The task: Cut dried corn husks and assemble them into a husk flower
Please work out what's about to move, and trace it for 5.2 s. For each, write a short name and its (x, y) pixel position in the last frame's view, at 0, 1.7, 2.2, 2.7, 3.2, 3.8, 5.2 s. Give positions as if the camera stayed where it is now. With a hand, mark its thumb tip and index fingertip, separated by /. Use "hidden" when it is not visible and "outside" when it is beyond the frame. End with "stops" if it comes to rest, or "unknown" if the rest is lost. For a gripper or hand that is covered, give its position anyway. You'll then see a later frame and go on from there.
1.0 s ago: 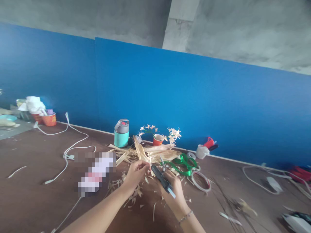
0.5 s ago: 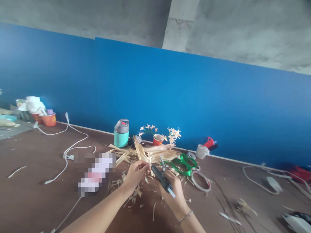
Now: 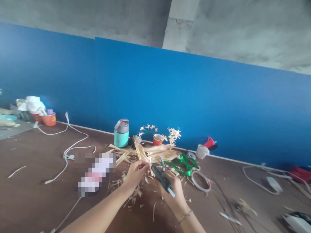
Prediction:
black hot glue gun: (162, 179) (164, 176) (163, 183) (198, 186) stops
left hand: (151, 165)/(151, 169) (151, 164)/(151, 170) (147, 164)/(147, 169) (145, 158)/(144, 163) (144, 158)/(144, 163) (146, 160)/(146, 164) (148, 163)/(147, 167)
right hand: (160, 180)/(158, 182) (160, 176)/(158, 176) (167, 188)/(167, 188) (207, 195)/(203, 187) (153, 177)/(151, 179) (154, 165)/(155, 164) (155, 163)/(153, 161)

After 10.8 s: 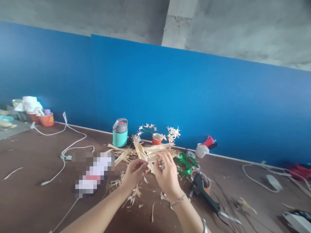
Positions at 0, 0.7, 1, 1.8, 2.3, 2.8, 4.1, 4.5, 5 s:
right hand: (157, 161)/(154, 155) (155, 162)/(153, 163) (156, 160)/(155, 163) (153, 166)/(151, 163) (152, 167)/(152, 168) (152, 168)/(152, 168) (152, 167)/(151, 166) (152, 167)/(150, 165) (150, 166)/(149, 164)

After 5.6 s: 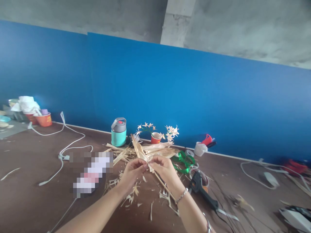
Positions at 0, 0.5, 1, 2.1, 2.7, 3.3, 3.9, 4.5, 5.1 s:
left hand: (148, 165)/(146, 167) (146, 166)/(146, 168) (145, 166)/(146, 167) (144, 165)/(146, 165) (143, 165)/(145, 166) (143, 164)/(143, 166) (139, 161)/(140, 163) (141, 164)/(143, 165) (142, 164)/(142, 165)
right hand: (151, 164)/(149, 166) (151, 165)/(149, 167) (153, 168)/(150, 167) (151, 167)/(150, 167) (149, 165)/(147, 166) (152, 167)/(146, 166) (154, 158)/(154, 159) (149, 162)/(151, 168) (147, 161)/(149, 168)

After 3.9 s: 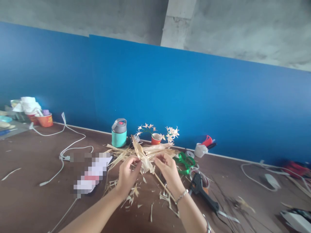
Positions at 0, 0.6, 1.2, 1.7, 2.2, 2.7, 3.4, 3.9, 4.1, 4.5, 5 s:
small corn husk flower: (146, 165) (146, 167) (145, 167) (143, 165) (147, 166) (147, 167) (146, 169) (147, 175) (148, 175) (150, 173) (146, 168)
left hand: (140, 162)/(140, 163) (141, 165)/(143, 166) (142, 164)/(142, 166) (141, 164)/(142, 166) (143, 168)/(144, 170) (146, 170)/(145, 174) (147, 172)/(146, 176) (150, 177)/(149, 182) (151, 178)/(150, 182) (150, 178)/(149, 181) (143, 167)/(143, 170)
right hand: (155, 159)/(154, 160) (149, 163)/(151, 169) (147, 162)/(149, 169) (144, 167)/(145, 172) (149, 162)/(148, 167) (149, 166)/(151, 169) (149, 171)/(149, 163) (151, 175)/(151, 175) (151, 174)/(152, 176) (148, 168)/(151, 175) (146, 170)/(148, 175)

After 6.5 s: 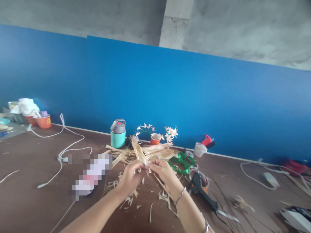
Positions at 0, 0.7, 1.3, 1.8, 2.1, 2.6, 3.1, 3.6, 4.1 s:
black hot glue gun: (197, 185) (197, 185) (197, 185) (199, 177) (199, 174) (160, 172) (157, 180) stops
small corn husk flower: (147, 168) (150, 174) (149, 169) (149, 168) (148, 166) (148, 167) (146, 168) stops
left hand: (145, 171)/(147, 174) (148, 177)/(151, 181) (149, 172)/(148, 173) (149, 167)/(149, 172) (147, 166)/(146, 167) (145, 164)/(143, 167) (145, 165)/(144, 167) (147, 166)/(145, 170) (147, 166)/(145, 170)
right hand: (148, 166)/(149, 169) (150, 169)/(152, 172) (167, 155)/(167, 161) unknown

